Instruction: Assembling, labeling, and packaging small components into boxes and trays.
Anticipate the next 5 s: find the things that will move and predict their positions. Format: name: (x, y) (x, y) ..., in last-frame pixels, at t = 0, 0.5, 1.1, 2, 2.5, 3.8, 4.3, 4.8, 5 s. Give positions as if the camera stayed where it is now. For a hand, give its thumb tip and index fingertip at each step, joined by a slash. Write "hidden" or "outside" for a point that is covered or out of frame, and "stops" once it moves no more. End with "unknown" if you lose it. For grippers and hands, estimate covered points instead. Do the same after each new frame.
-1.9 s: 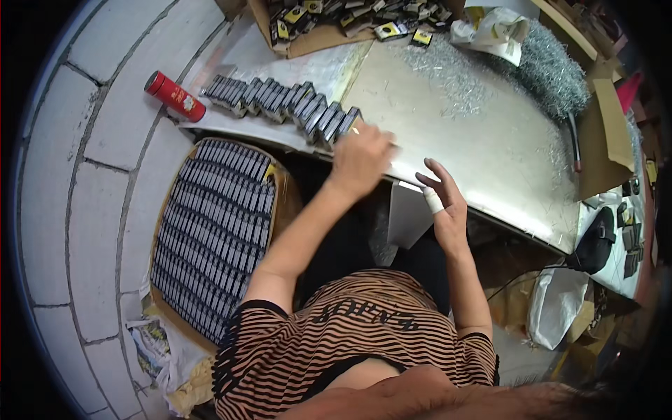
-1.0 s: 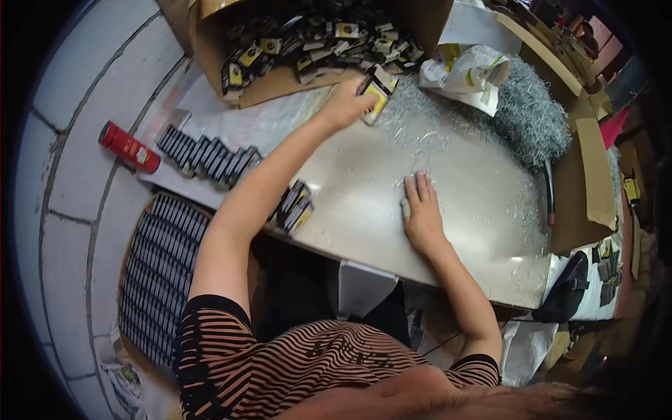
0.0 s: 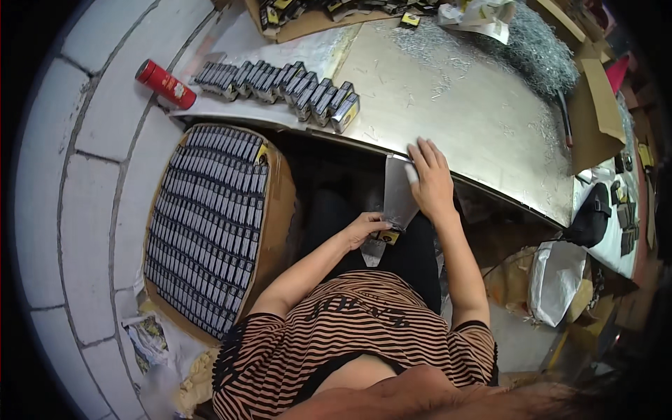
small black and yellow box: (387, 235) (382, 237) (384, 237) (366, 254) (382, 235) (364, 107) stops
small black and yellow box: (410, 21) (410, 21) (410, 21) (410, 21) (410, 21) (428, 40) (353, 163) (389, 236) (389, 237)
left hand: (391, 225)/(394, 222) (387, 245)/(393, 235) (380, 246)/(386, 209) (373, 253)/(366, 226) (388, 233)/(378, 185) (421, 37)/(435, 39) (362, 166)/(364, 138) (391, 235)/(395, 224) (387, 240)/(395, 224)
right hand: (413, 167)/(413, 146) (399, 234)/(392, 225) (395, 230)/(390, 226) (382, 235)/(371, 227) (394, 218)/(390, 211) (451, 108)/(452, 84) (463, 132)/(467, 111) (414, 187)/(409, 155) (428, 216)/(414, 193)

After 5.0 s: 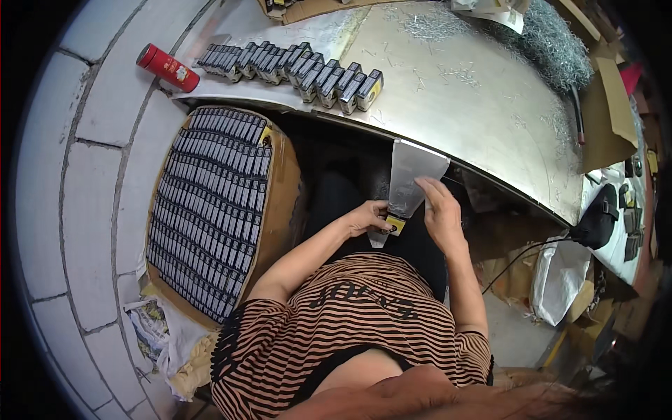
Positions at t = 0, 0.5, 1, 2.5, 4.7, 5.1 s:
small black and yellow box: (394, 224) (383, 216) (386, 212) (394, 199) (386, 86) (386, 86)
small black and yellow box: hidden hidden hidden hidden (370, 170) (374, 218)
left hand: (391, 227)/(400, 211) (382, 220)/(387, 210) (383, 221)/(379, 181) (405, 196)/(396, 166) (377, 151)/(386, 137) (385, 216)/(387, 206)
right hand: (434, 205)/(420, 180) (419, 210)/(414, 201) (403, 201)/(386, 170) (411, 179)/(405, 174) (454, 125)/(456, 103) (449, 111)/(455, 94)

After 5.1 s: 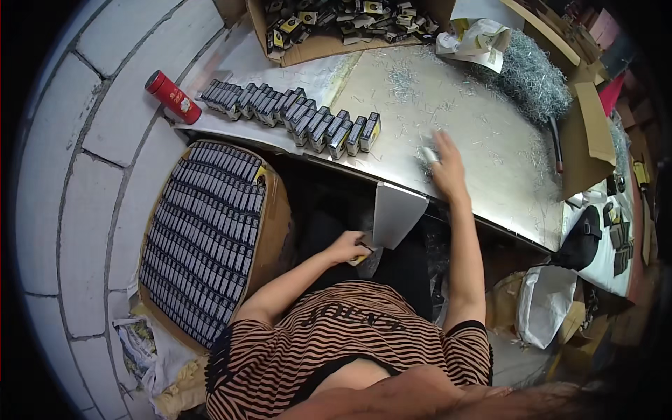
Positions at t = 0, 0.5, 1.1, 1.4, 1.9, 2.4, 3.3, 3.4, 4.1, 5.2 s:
small black and yellow box: (359, 255) (379, 259) (368, 250) (370, 244) (383, 242) (377, 239) (391, 220) (395, 215) (374, 141) (374, 141)
small black and yellow box: hidden hidden hidden hidden hidden hidden hidden hidden (274, 61) (372, 256)
left hand: (369, 253)/(371, 244) (374, 265)/(385, 248) (365, 254)/(369, 244) (367, 253)/(363, 218) (376, 250)/(382, 246) (379, 248)/(379, 221) (397, 204)/(398, 183) (402, 199)/(403, 179) (280, 46)/(274, 43) (370, 258)/(378, 247)
right hand: (426, 153)/(433, 136) (410, 228)/(400, 205) (402, 243)/(400, 237) (390, 222)/(371, 203) (385, 231)/(382, 227) (386, 224)/(378, 208) (400, 198)/(396, 195) (405, 191)/(400, 188) (415, 121)/(420, 101) (399, 170)/(404, 148)

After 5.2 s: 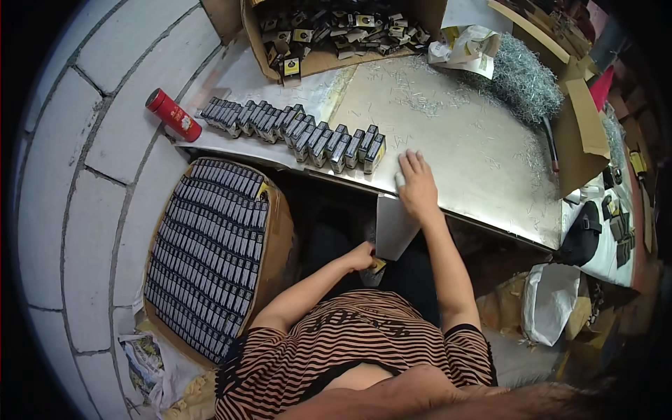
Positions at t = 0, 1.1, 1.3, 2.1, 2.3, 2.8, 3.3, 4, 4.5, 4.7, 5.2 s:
small black and yellow box: (376, 264) (374, 260) (373, 253) (386, 242) (383, 248) (380, 244) (388, 245) (385, 162) stops
small black and yellow box: (291, 67) (291, 67) (291, 67) (291, 67) (291, 67) (291, 67) (291, 67) (288, 57) (383, 69) (420, 122) (356, 255)
left hand: (374, 265)/(382, 255) (371, 259)/(380, 259) (369, 255)/(378, 240) (383, 249)/(378, 212) (385, 255)/(383, 226) (384, 240)/(375, 200) (393, 239)/(388, 201) (303, 64)/(283, 59) (380, 71)/(372, 67) (417, 122)/(415, 107) (353, 263)/(361, 249)
right hand: (400, 178)/(404, 156) (390, 257)/(387, 253) (388, 252)/(383, 245) (414, 221)/(398, 213) (400, 230)/(386, 208) (394, 229)/(390, 219) (402, 230)/(397, 223) (426, 98)/(434, 87) (450, 142)/(454, 127) (480, 141)/(485, 129) (427, 167)/(428, 147)

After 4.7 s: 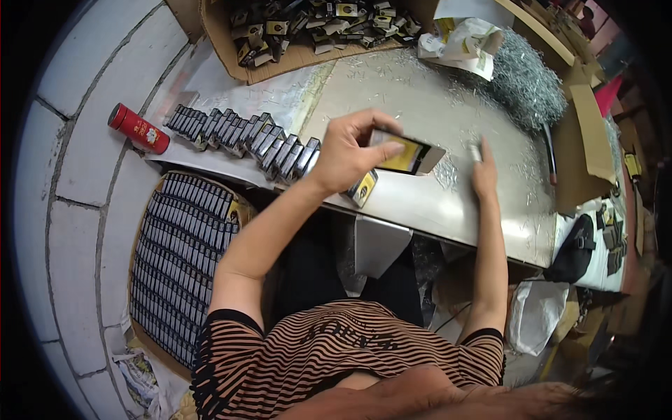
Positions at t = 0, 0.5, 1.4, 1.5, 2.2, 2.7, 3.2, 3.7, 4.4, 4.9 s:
small black and yellow box: (401, 154) (336, 273) (361, 283) (360, 282) (357, 289) (364, 281) (369, 278) (377, 260) (384, 275) (394, 245)
left hand: (398, 148)/(396, 129) (334, 281)/(341, 266) (367, 282)/(369, 273) (364, 285)/(367, 277) (363, 284)/(368, 281) (360, 284)/(372, 266) (366, 274)/(376, 248) (361, 256)/(361, 231) (386, 289)/(392, 252) (365, 257)/(368, 234)
right hand: (470, 152)/(477, 138) (410, 184)/(412, 162) (377, 278)/(369, 271) (377, 280)/(368, 274) (382, 284)/(374, 275) (375, 270)/(370, 262) (365, 270)/(361, 263) (410, 248)/(406, 238) (389, 262)/(383, 256) (425, 234)/(419, 225)

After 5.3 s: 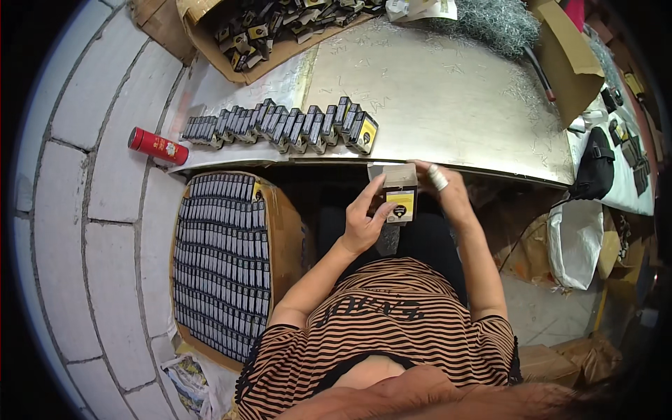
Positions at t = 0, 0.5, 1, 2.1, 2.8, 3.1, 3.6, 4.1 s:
small black and yellow box: (399, 204) (387, 221) (388, 222) (374, 128) stops
small black and yellow box: hidden hidden hidden hidden (280, 48) (331, 144) (401, 236) (396, 238)
left hand: (398, 205)/(390, 176) (393, 211)/(381, 195) (396, 216)/(379, 180) (297, 65)/(289, 51) (285, 57)/(271, 47) (329, 139)/(325, 125) (397, 235)/(399, 225) (394, 239)/(399, 223)
right hand: (428, 168)/(413, 163) (399, 196)/(394, 189) (401, 201)/(397, 197) (428, 89)/(415, 77) (377, 83)/(373, 64) (437, 115)/(436, 86) (401, 161)/(399, 132) (415, 221)/(399, 209)

